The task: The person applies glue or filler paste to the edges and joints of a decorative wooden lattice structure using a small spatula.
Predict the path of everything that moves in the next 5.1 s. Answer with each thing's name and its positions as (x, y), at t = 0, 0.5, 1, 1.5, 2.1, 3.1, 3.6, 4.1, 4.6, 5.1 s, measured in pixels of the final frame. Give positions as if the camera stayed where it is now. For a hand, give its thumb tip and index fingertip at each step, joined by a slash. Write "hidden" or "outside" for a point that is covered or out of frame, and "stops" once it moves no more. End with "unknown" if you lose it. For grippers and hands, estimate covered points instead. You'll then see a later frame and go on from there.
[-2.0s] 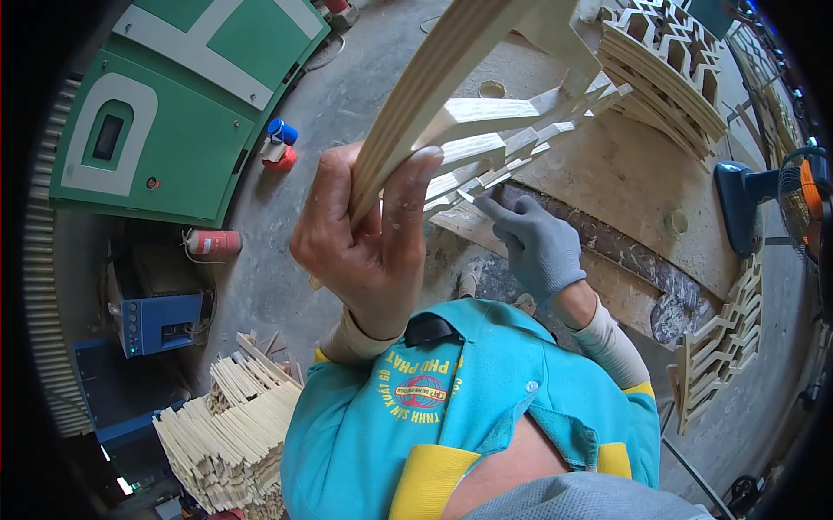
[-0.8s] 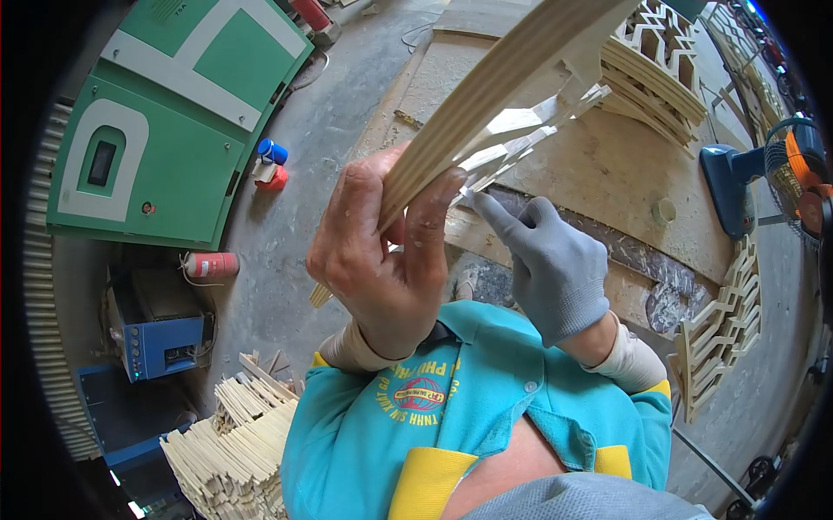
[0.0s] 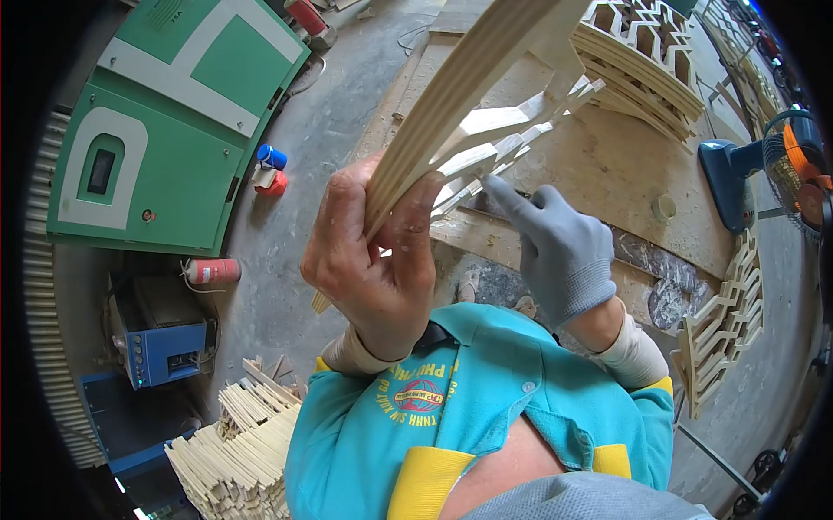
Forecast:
wooden lattice panel: (492, 123) (485, 138) (479, 143) (494, 146) (616, 166) (579, 139) (569, 126) (635, 138) (647, 130) (661, 118)
small metal spatula: (483, 183) (523, 165) (502, 165) (544, 181) (645, 198) (600, 183) (593, 205) (565, 178) (559, 199) (569, 197)
left hand: (437, 177)/(389, 162) (390, 197)/(358, 209) (381, 208)/(348, 211) (390, 205)/(352, 210) (546, 203)/(526, 175) (483, 187)/(455, 172) (473, 134)/(462, 137) (572, 182)/(562, 151) (630, 141)/(610, 117) (662, 125)/(633, 102)
right hand: (532, 233)/(493, 188) (560, 204)/(538, 169) (542, 206)/(514, 176) (579, 232)/(563, 191) (662, 260)/(664, 215) (621, 248)/(617, 201) (618, 255)/(610, 216) (589, 215)/(573, 185) (586, 240)/(572, 206) (586, 236)/(570, 204)

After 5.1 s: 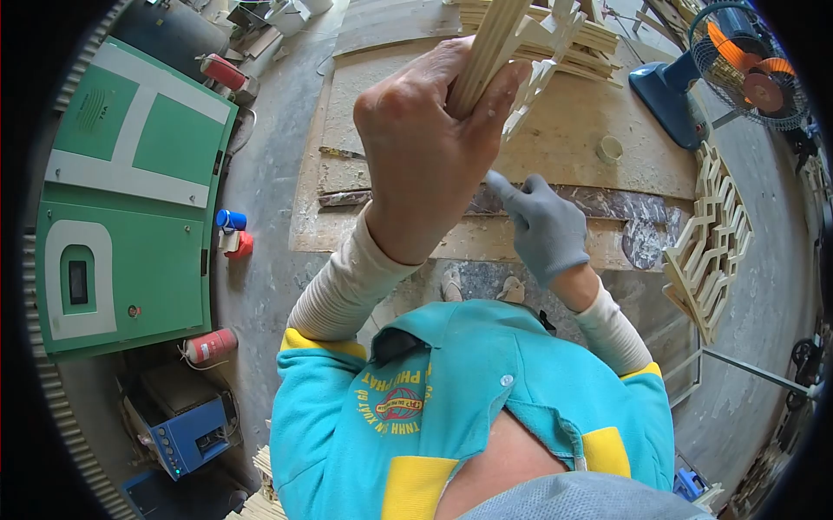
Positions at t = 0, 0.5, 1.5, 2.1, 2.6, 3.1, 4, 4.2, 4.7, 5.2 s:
wooden lattice panel: (523, 62) (534, 59) (514, 82) (524, 81) (474, 118) (472, 106) (445, 135) (413, 158) stops
small metal spatula: (487, 177) (493, 177) (473, 205) (477, 185) (496, 191) (476, 168) (497, 158) (498, 157) (484, 166) (488, 181)
left hand: (526, 70)/(487, 60) (538, 65)/(498, 52) (493, 107)/(465, 86) (503, 122)/(479, 86) (377, 178)/(361, 165) (380, 151)/(366, 138) (305, 210)/(303, 206) (251, 253)/(267, 241) (250, 261)/(269, 253) (253, 258)/(268, 248)
right hand: (518, 209)/(490, 184) (538, 210)/(504, 180) (496, 228)/(481, 212) (517, 217)/(486, 191) (532, 228)/(507, 197) (504, 194)/(479, 171) (525, 189)/(505, 164) (524, 186)/(506, 166) (505, 192)/(486, 176) (497, 199)/(495, 197)

